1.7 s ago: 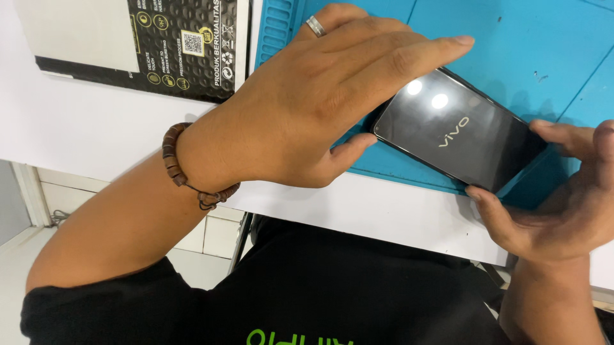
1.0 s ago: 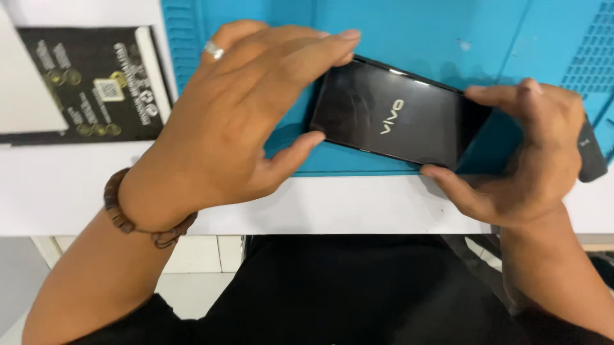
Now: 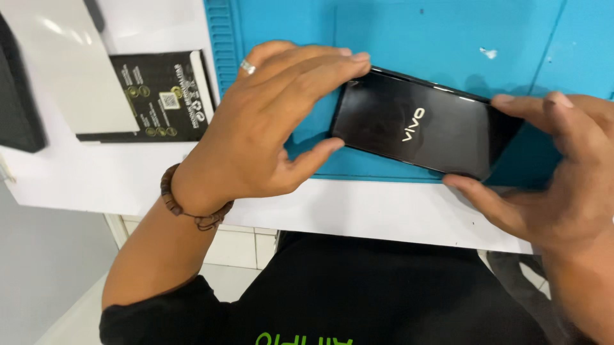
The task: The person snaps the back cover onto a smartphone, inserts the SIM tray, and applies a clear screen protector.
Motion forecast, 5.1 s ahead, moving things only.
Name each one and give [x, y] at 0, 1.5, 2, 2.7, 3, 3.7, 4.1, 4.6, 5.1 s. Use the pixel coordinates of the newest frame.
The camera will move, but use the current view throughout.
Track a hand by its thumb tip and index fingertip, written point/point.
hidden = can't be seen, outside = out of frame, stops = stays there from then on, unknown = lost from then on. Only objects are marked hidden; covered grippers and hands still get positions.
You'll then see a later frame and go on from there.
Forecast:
clear screen protector: [421, 127] [402, 127] [405, 127] [396, 125] [405, 128] [419, 124] stops
left hand: [347, 133]/[357, 69] [356, 134]/[363, 74] [350, 133]/[349, 105] [356, 132]/[348, 113] [354, 137]/[345, 122] [343, 137]/[346, 77] [341, 137]/[336, 105] [341, 136]/[334, 100] [338, 137]/[333, 100]
right hand: [447, 177]/[559, 96] [464, 168]/[571, 101] [443, 169]/[554, 96] [460, 168]/[563, 100] [443, 168]/[565, 92] [447, 178]/[571, 94] [449, 178]/[572, 95] [450, 180]/[573, 98] [450, 181]/[567, 95]

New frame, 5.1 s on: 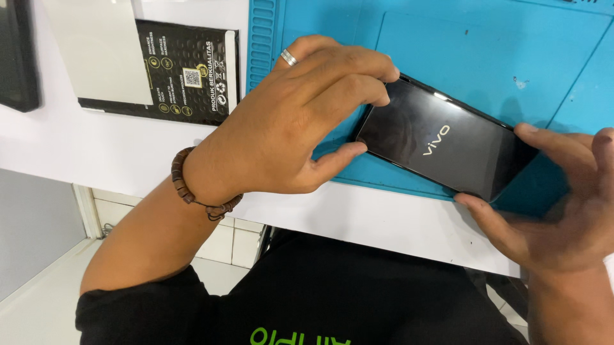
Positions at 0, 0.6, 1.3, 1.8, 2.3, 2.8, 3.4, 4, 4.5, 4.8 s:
left hand: [369, 142]/[380, 104] [370, 142]/[375, 125] [374, 155]/[386, 136] [369, 164]/[388, 145] [391, 174]/[408, 151] [412, 189]/[436, 161] [470, 212]/[494, 188] [528, 246]/outside [407, 160]/[450, 93] [408, 160]/[440, 111]
right hand: [460, 200]/[603, 134] [460, 198]/[603, 137] [460, 194]/[610, 143] [458, 195]/[605, 143] [460, 195]/[608, 144] [484, 218]/outside outside outside [470, 200]/outside [468, 203]/outside

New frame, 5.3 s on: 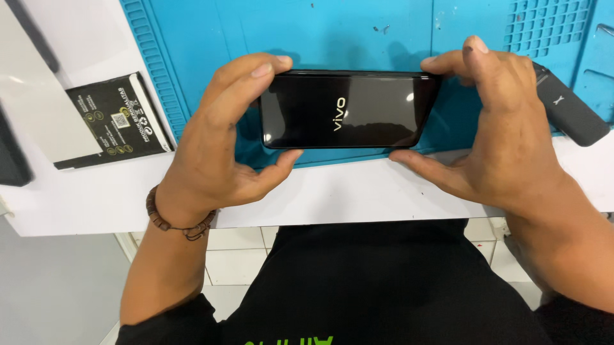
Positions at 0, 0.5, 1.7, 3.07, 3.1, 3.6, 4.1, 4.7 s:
black Vivo smartphone: [345, 110] [370, 70] [337, 30] [272, 60] [266, 64] [228, 99] [331, 150] [364, 152]
pink tape dispenser: hidden hidden hidden hidden hidden [326, 124] [313, 111] [313, 111]
left hand: [303, 144]/[267, 75] [298, 102]/[263, 5] [323, 75]/outside [250, 128]/[272, 33] [240, 135]/[267, 46] [229, 184]/[198, 76] [347, 217]/[297, 145] [366, 212]/[337, 142]
right hand: [390, 150]/[473, 49] [402, 147]/[537, 55] [378, 140]/[343, 115] unknown

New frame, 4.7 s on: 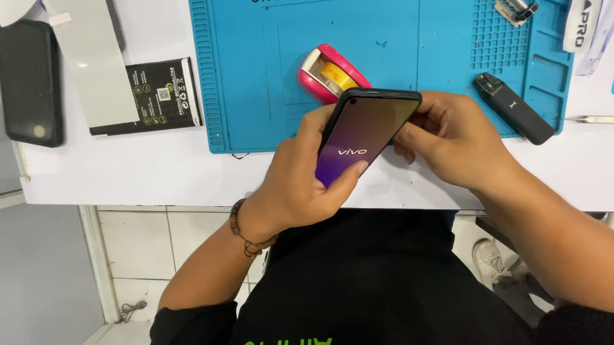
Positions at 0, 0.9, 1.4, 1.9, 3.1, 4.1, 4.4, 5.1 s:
black Vivo smartphone: [360, 144] [350, 127] [349, 121] [364, 169] [362, 142] [371, 106] [378, 105] [375, 103]
small piece of clear tape: hidden [386, 163] [381, 158] [377, 222] hidden hidden hidden hidden
small piece of clear tape: hidden hidden hidden hidden hidden [439, 138] [404, 149] [396, 138]
left hand: [361, 170]/[341, 108] [358, 154]/[340, 91] [371, 156]/[339, 69] [371, 215]/[367, 105] [380, 166]/[345, 113] [364, 126]/[347, 47] [378, 130]/[359, 51] [388, 130]/[349, 58]
right hand: [398, 129]/[384, 131] [395, 161]/[394, 170] [387, 159]/[392, 164] [379, 177]/[381, 159] [402, 121]/[402, 132] [453, 129]/[436, 132] [413, 142]/[410, 153] [401, 133]/[406, 138]

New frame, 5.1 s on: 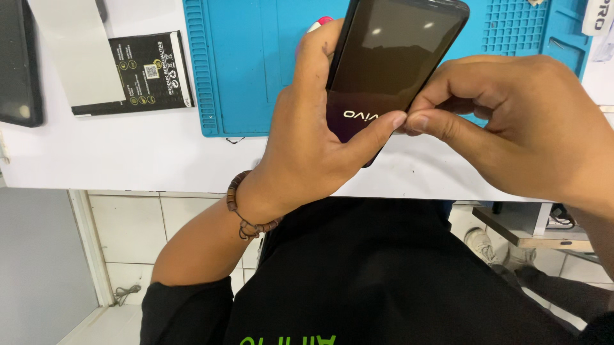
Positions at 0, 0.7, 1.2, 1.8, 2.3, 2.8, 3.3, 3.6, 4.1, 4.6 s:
black Vivo smartphone: [386, 81] [373, 77] [379, 78] [387, 108] [333, 117] [335, 115] [373, 122] [382, 124] [381, 145] [382, 147]
small piece of clear tape: [404, 122] [412, 126] [401, 121] [407, 150] hidden hidden hidden hidden hidden hidden
small piece of clear tape: hidden hidden hidden hidden hidden hidden hidden [455, 76] [437, 128] [436, 127]
left hand: [399, 113]/[359, 30] [393, 110]/[351, 35] [394, 113]/[353, 30] [395, 143]/[384, 40] [363, 146]/[316, 77] [361, 142]/[313, 83] [385, 152]/[353, 92] [394, 138]/[367, 88] [413, 112]/[381, 84] [404, 122]/[390, 87]
right hand: [410, 117]/[414, 123] [422, 115]/[421, 130] [406, 117]/[416, 125] [412, 153]/[423, 139] [399, 61]/[409, 35] [410, 99]/[415, 115] [400, 112]/[409, 120] [421, 133]/[460, 86] [452, 131]/[449, 131] [435, 127]/[445, 129]

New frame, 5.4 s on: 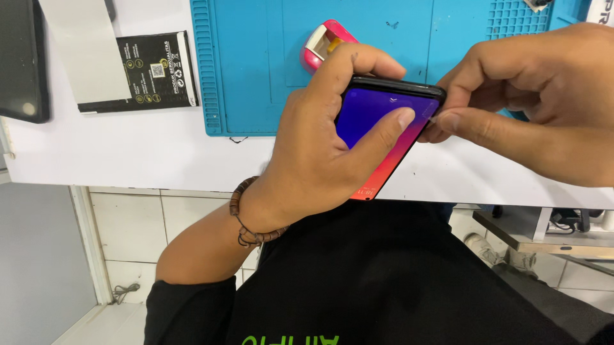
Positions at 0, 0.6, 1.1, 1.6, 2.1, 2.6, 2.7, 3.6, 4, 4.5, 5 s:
black Vivo smartphone: [380, 137] [379, 156] [408, 178] [400, 84] [324, 72] [325, 72] [342, 75] [364, 55] [363, 62] [377, 66] [437, 91]
small piece of clear tape: [431, 118] [438, 137] hidden hidden hidden hidden hidden hidden hidden hidden hidden
small piece of clear tape: hidden hidden hidden hidden hidden [406, 106] [400, 105] [430, 102] [412, 142] [404, 144] hidden
left hand: [411, 116]/[396, 75] [423, 132]/[391, 98] [445, 155]/[432, 106] [317, 103]/[276, 44] [352, 145]/[322, 84] [359, 139]/[325, 84] [369, 147]/[340, 81] [394, 125]/[313, 23] [391, 130]/[316, 21] [402, 134]/[330, 12] [415, 201]/[409, 62]
right hand: [437, 126]/[445, 125] [440, 136]/[444, 121] [447, 121]/[450, 68] outside [389, 90]/[393, 76] [410, 100]/[408, 115] [405, 100]/[410, 117] [399, 142]/[435, 110] [422, 138]/[412, 148] [410, 147]/[413, 151] [426, 198]/[425, 165]

